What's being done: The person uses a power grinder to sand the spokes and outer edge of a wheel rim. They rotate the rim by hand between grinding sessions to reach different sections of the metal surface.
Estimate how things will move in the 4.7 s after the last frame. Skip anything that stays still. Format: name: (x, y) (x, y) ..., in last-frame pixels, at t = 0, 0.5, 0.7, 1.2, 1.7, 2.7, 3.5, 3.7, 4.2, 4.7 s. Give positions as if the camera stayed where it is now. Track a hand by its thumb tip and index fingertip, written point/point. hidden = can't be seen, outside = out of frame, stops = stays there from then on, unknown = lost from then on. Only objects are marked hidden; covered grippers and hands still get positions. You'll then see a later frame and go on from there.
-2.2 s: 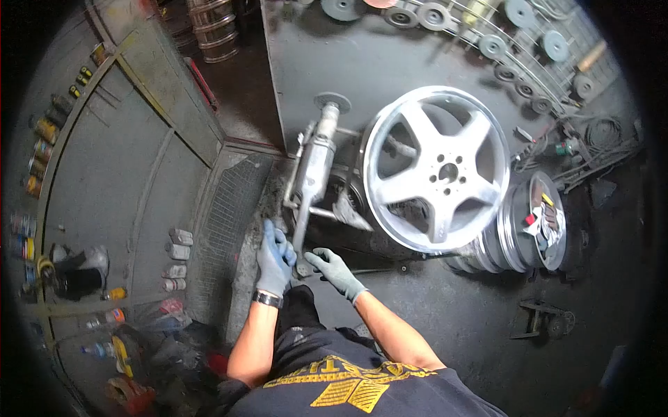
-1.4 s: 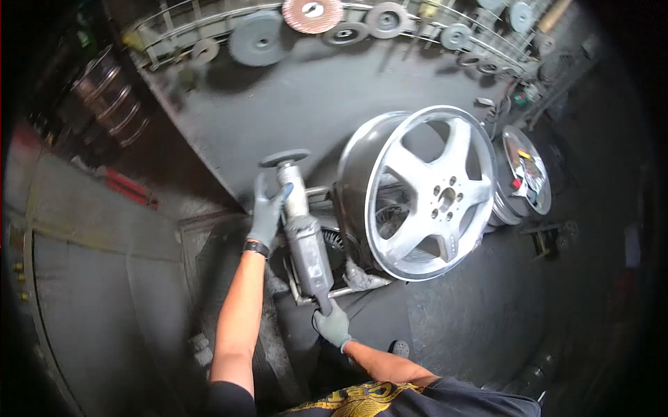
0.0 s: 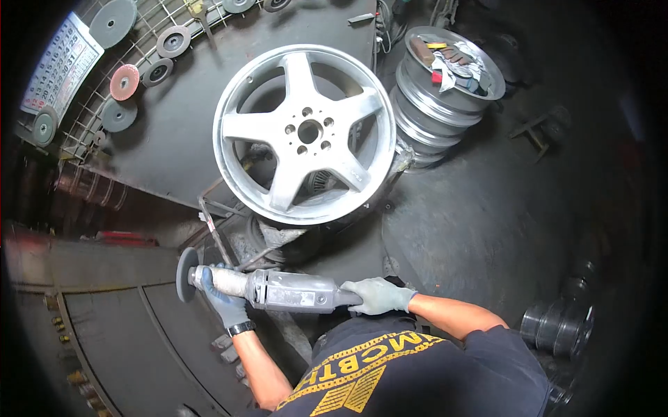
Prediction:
gray power grinder with disc: (269, 290) (409, 241) (439, 226) (437, 225) (399, 252) (429, 226) (437, 220) (447, 207) (411, 240) (421, 224)
left hand: (203, 267)/(213, 265) (351, 227)/(343, 216) (392, 197)/(386, 190) (395, 181)/(388, 182) (361, 207)/(358, 205) (392, 185)/(386, 186) (393, 187)/(388, 187) (409, 172)/(400, 173) (368, 207)/(359, 205) (377, 199)/(365, 200)
right hand: (350, 309)/(342, 286) (450, 278)/(446, 264) (478, 274)/(475, 266) (477, 275)/(477, 269) (449, 299)/(450, 288) (476, 275)/(475, 267) (482, 261)/(481, 254) (491, 250)/(490, 246) (460, 274)/(459, 265) (464, 252)/(459, 243)

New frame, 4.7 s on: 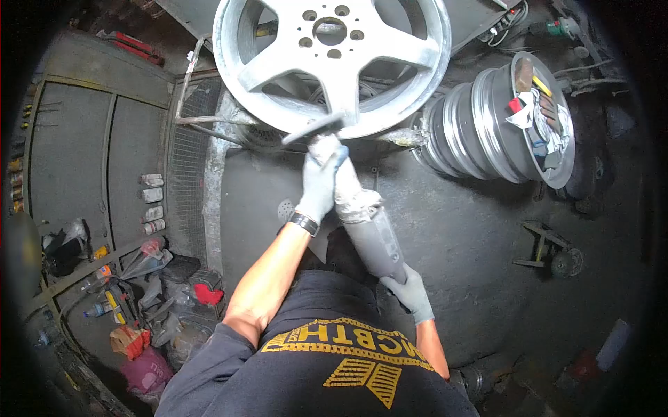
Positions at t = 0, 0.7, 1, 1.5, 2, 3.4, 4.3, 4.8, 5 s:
gray power grinder with disc: (359, 210) (385, 217) (330, 199) (378, 213) (367, 213) (369, 212) (388, 220) (322, 211) (331, 210)
left hand: (343, 148)/(334, 138) (368, 162)/(355, 151) (304, 148)/(296, 136) (362, 161)/(358, 153) (345, 164)/(344, 156) (342, 174)/(341, 152) (384, 156)/(379, 148) (316, 143)/(312, 134) (325, 143)/(321, 135)
right hand: (384, 275)/(388, 262) (405, 279)/(408, 269) (364, 260)/(368, 243) (397, 271)/(398, 255) (391, 265)/(394, 250) (399, 259)/(404, 240) (387, 293)/(390, 283) (333, 288)/(336, 279) (346, 289)/(347, 283)

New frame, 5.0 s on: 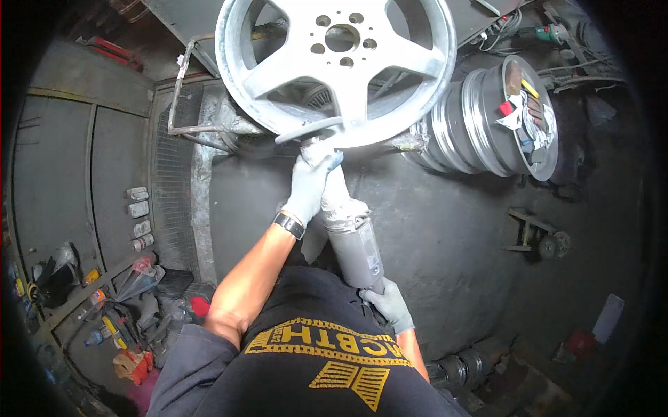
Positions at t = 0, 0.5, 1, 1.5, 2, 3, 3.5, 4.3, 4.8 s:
gray power grinder with disc: (347, 218) (428, 211) (450, 198) (409, 213) (442, 200) (465, 186) (417, 199) (438, 190) (468, 181)
left hand: (339, 152)/(332, 144) (413, 149)/(403, 144) (436, 136)/(428, 130) (390, 147)/(387, 143) (417, 140)/(410, 138) (437, 128)/(428, 124) (379, 148)/(374, 149) (399, 148)/(395, 146) (435, 138)/(425, 132)
right hand: (363, 291)/(363, 285) (450, 281)/(446, 274) (469, 276)/(466, 269) (432, 292)/(431, 286) (469, 270)/(468, 262) (493, 253)/(490, 245) (465, 255)/(461, 241) (484, 235)/(481, 223) (502, 227)/(497, 214)

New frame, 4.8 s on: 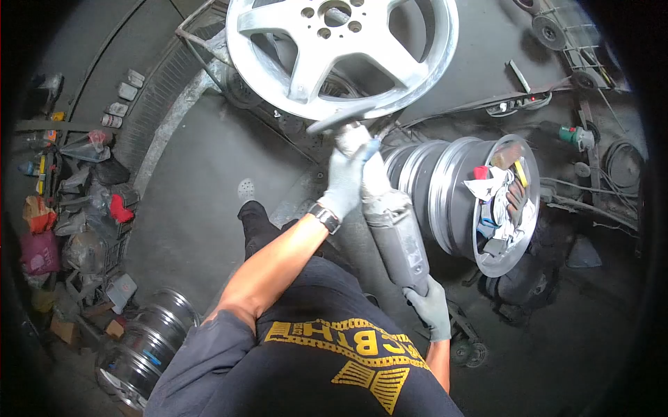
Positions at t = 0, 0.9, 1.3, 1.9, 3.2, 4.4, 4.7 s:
gray power grinder with disc: (388, 211) (343, 195) (397, 211) (325, 187) (266, 185) (207, 126) (200, 122)
left hand: (370, 141)/(367, 134) (313, 141)/(311, 137) (382, 156)/(379, 143) (301, 130)/(297, 124) (279, 117)/(278, 110) (182, 76)/(193, 77) (180, 75)/(188, 73)
right hand: (406, 288)/(410, 274) (384, 258)/(387, 241) (410, 274)/(413, 257) (359, 254)/(361, 237) (256, 267)/(264, 258) (434, 31)/(447, 55) (428, 69)/(432, 87)

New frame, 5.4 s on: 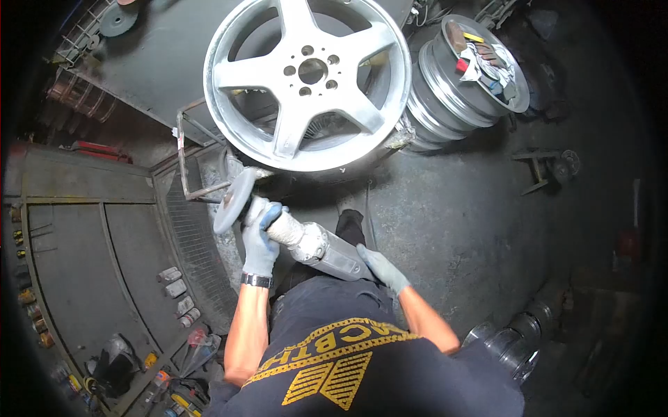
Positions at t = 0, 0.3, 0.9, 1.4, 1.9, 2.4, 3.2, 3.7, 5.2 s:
gray power grinder with disc: (311, 243) (355, 227) (441, 184) (389, 215) (396, 210) (440, 182) (410, 200) (432, 191) (398, 199)
left hand: (276, 213)/(277, 206) (333, 182)/(326, 173) (409, 129)/(407, 131) (360, 159)/(357, 159) (361, 157)/(357, 158) (407, 132)/(400, 130) (371, 153)/(366, 152) (392, 145)/(387, 145) (354, 165)/(346, 161)
right hand: (357, 243)/(353, 247) (391, 258)/(391, 245) (477, 222)/(469, 215) (430, 255)/(424, 247) (439, 244)/(431, 239) (480, 214)/(470, 211) (456, 223)/(446, 216) (473, 216)/(466, 209) (447, 212)/(438, 202)

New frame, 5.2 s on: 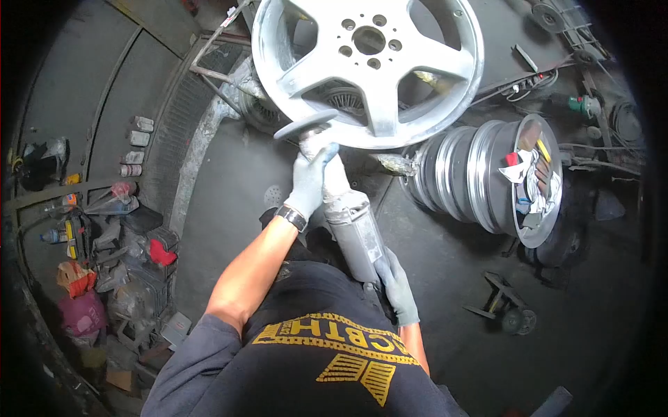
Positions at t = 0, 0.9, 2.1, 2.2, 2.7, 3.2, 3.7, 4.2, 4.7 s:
gray power grinder with disc: (348, 210) (382, 228) (404, 232) (392, 232) (338, 209) (403, 236) (331, 207) (263, 181) (264, 157)
left hand: (335, 146)/(333, 139) (374, 172)/(368, 164) (397, 189)/(394, 176) (380, 188)/(378, 174) (314, 160)/(317, 156) (406, 178)/(401, 163) (326, 145)/(322, 132) (243, 120)/(245, 118) (224, 108)/(234, 109)
right hand: (380, 260)/(383, 246) (405, 273)/(406, 257) (422, 273)/(429, 254) (412, 270)/(421, 251) (374, 248)/(382, 233) (415, 282)/(416, 268) (356, 256)/(358, 244) (299, 227)/(317, 210) (477, 54)/(493, 72)

